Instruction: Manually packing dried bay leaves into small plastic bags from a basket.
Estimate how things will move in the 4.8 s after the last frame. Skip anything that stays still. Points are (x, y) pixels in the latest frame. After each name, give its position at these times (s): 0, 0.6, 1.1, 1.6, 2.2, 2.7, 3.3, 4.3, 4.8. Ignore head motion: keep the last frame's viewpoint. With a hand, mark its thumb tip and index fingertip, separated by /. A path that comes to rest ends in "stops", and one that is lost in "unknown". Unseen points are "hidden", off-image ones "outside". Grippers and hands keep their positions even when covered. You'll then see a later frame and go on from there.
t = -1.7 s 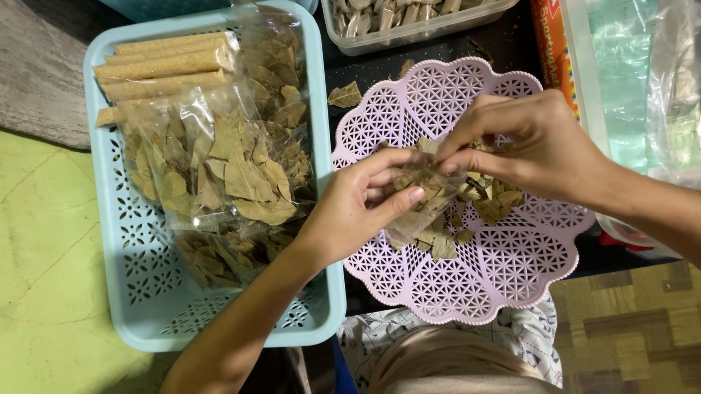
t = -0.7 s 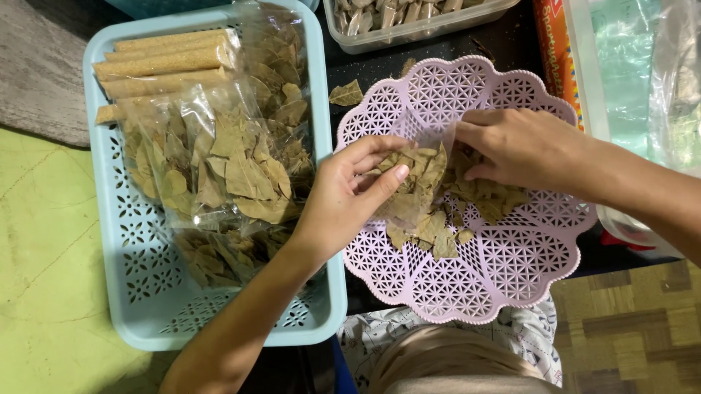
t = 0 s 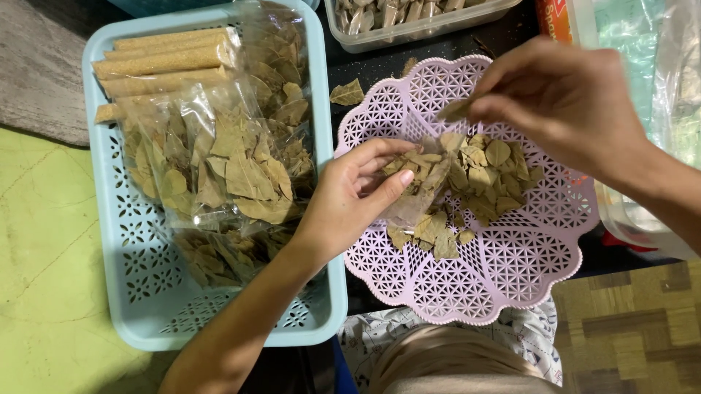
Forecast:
pinch of dried bay leaves: (456, 109) (439, 156) hidden hidden hidden hidden hidden hidden hidden
bunch of dried bay leaves: hidden hidden hidden hidden hidden (483, 93) (494, 89) (460, 137) hidden
left hand: (408, 183)/(416, 158) (415, 193)/(422, 164) (409, 188)/(418, 165) (401, 168)/(405, 143) (406, 172)/(409, 142) (411, 181)/(417, 155) (415, 188)/(421, 159) stops
right hand: (481, 107)/(484, 90) (454, 152)/(448, 136) (466, 120)/(461, 114) (470, 187)/(440, 152) (465, 162)/(466, 155) (501, 91)/(521, 68) (511, 80)/(533, 61) (480, 123)/(472, 104) (479, 117)/(473, 115)

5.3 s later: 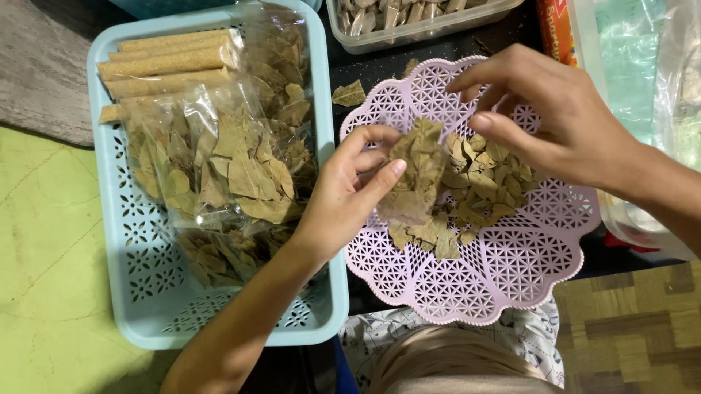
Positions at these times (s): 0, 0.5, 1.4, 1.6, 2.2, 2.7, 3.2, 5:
small clear plastic bag filled with bay leaves: (414, 175) (421, 188) (429, 179) (420, 176) (202, 118) (275, 177) (249, 155) (249, 155)
left hand: (398, 167)/(399, 149) (406, 172)/(416, 155) (403, 178)/(404, 167) (394, 173)/(398, 157) (143, 108)/(104, 79) (246, 168)/(238, 122) (199, 245)/(188, 199) (434, 190)/(454, 166)
right hand: (471, 120)/(454, 94) (460, 133)/(450, 126) (486, 103)/(475, 90) (484, 105)/(471, 95) (474, 118)/(456, 113) (472, 128)/(453, 124) (468, 130)/(450, 127) (556, 32)/(532, 27)

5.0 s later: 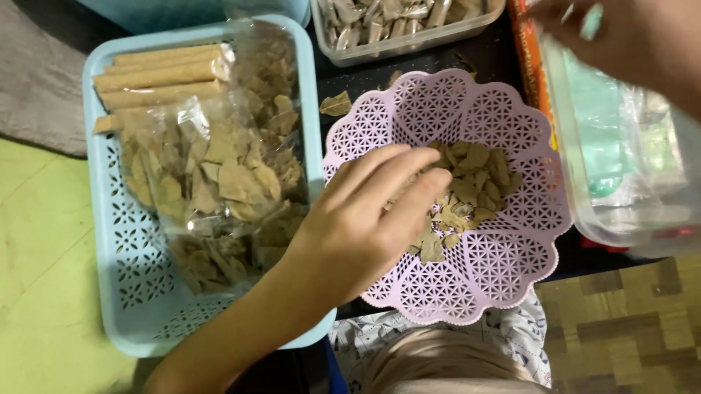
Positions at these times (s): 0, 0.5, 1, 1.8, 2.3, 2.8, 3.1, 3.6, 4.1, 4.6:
small clear plastic bag: hidden hidden hidden (439, 191) (440, 206) (413, 201) (410, 190) (390, 166) (407, 169) (414, 174)
left hand: (420, 198)/(438, 176) (417, 200)/(437, 176) (440, 220)/(437, 155) (417, 200)/(417, 184) (426, 205)/(425, 184) (413, 198)/(403, 196) (404, 185)/(391, 179) (387, 169)/(375, 149) (394, 191)/(402, 172) (409, 193)/(407, 174)

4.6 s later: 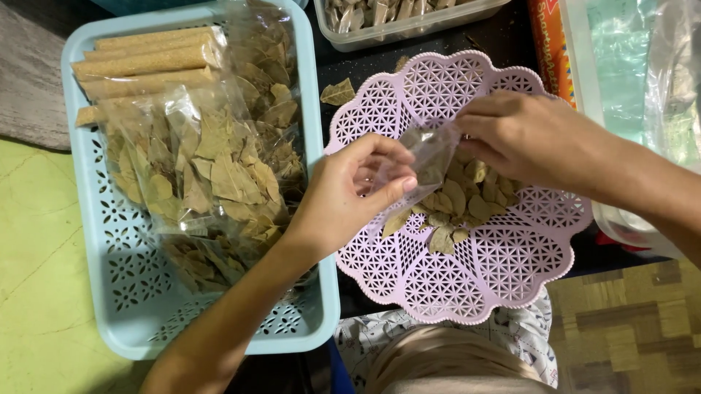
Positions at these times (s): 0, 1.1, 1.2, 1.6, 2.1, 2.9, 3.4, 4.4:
small clear plastic bag: (416, 166) (419, 169) (419, 168) (421, 182) (420, 180) (410, 176) stops
bunch of dried bay leaves: hidden (477, 98) (491, 85) (468, 127) (445, 160) hidden hidden hidden
left hand: (411, 187)/(409, 166) (411, 186)/(412, 175) (411, 187)/(413, 177) (416, 198)/(421, 178) (417, 195)/(419, 166) stops
right hand: (461, 151)/(455, 135) (476, 109)/(470, 96) (489, 98)/(489, 83) (472, 139)/(468, 120) (469, 146)/(447, 133) (451, 161)/(441, 145) (451, 207)/(416, 142) (455, 211)/(419, 159)

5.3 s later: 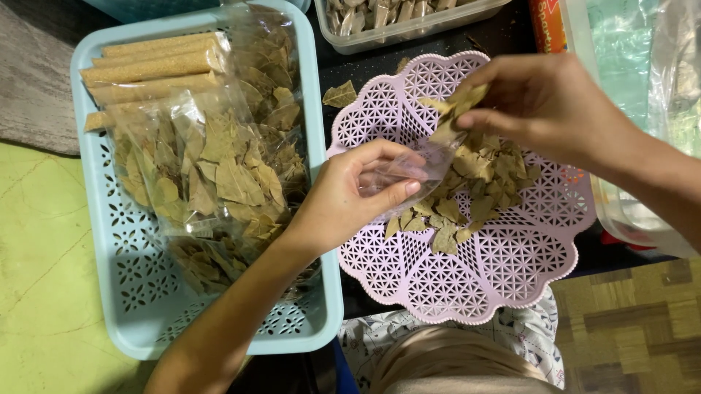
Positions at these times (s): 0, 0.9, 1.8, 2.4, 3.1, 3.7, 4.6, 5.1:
bunch of dried bay leaves: (456, 112) (470, 126) (482, 117) (460, 149) (454, 163) (464, 155) (459, 169) hidden
left hand: (413, 192)/(421, 171) (416, 199)/(419, 179) (419, 193)/(418, 178) (419, 199)/(416, 185) (419, 197)/(425, 183) stops
right hand: (469, 129)/(455, 106) (469, 142)/(473, 108) (480, 138)/(482, 102) (465, 171)/(458, 133) (463, 174)/(449, 152) (485, 164)/(472, 126) (469, 150)/(469, 140) (444, 197)/(427, 158)

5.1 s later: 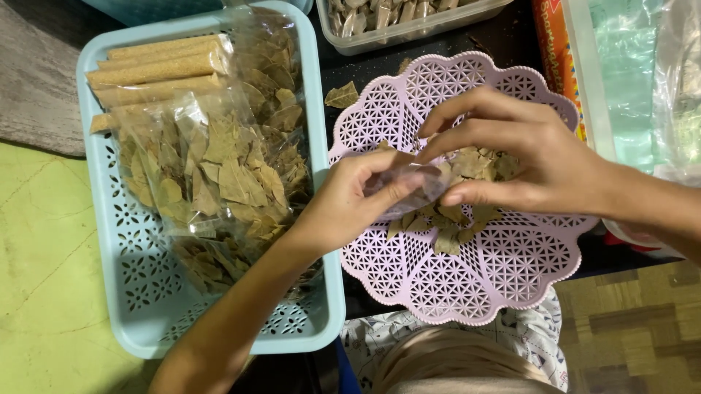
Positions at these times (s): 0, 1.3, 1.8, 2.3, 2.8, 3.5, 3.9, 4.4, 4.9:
small clear plastic bag: (414, 188) (424, 175) (420, 178) (422, 183) (424, 185) (422, 193) (421, 198) (427, 195) (415, 184)
bunch of dried bay leaves: hidden hidden (458, 105) (479, 125) (466, 146) (455, 149) (439, 161) (423, 173) hidden
left hand: (412, 185)/(423, 186) (415, 188)/(424, 177) (414, 189)/(424, 178) (418, 197)/(421, 184) (418, 200)/(419, 183) (411, 191)/(421, 178) (410, 196)/(426, 194) (421, 209)/(429, 172) (422, 196)/(427, 172)
right hand: (444, 198)/(427, 158) (472, 166)/(461, 155) (474, 124)/(452, 101) (488, 147)/(482, 104) (477, 159)/(462, 125) (468, 159)/(463, 130) (445, 197)/(439, 175) (451, 172)/(443, 159) (453, 156)/(436, 146)

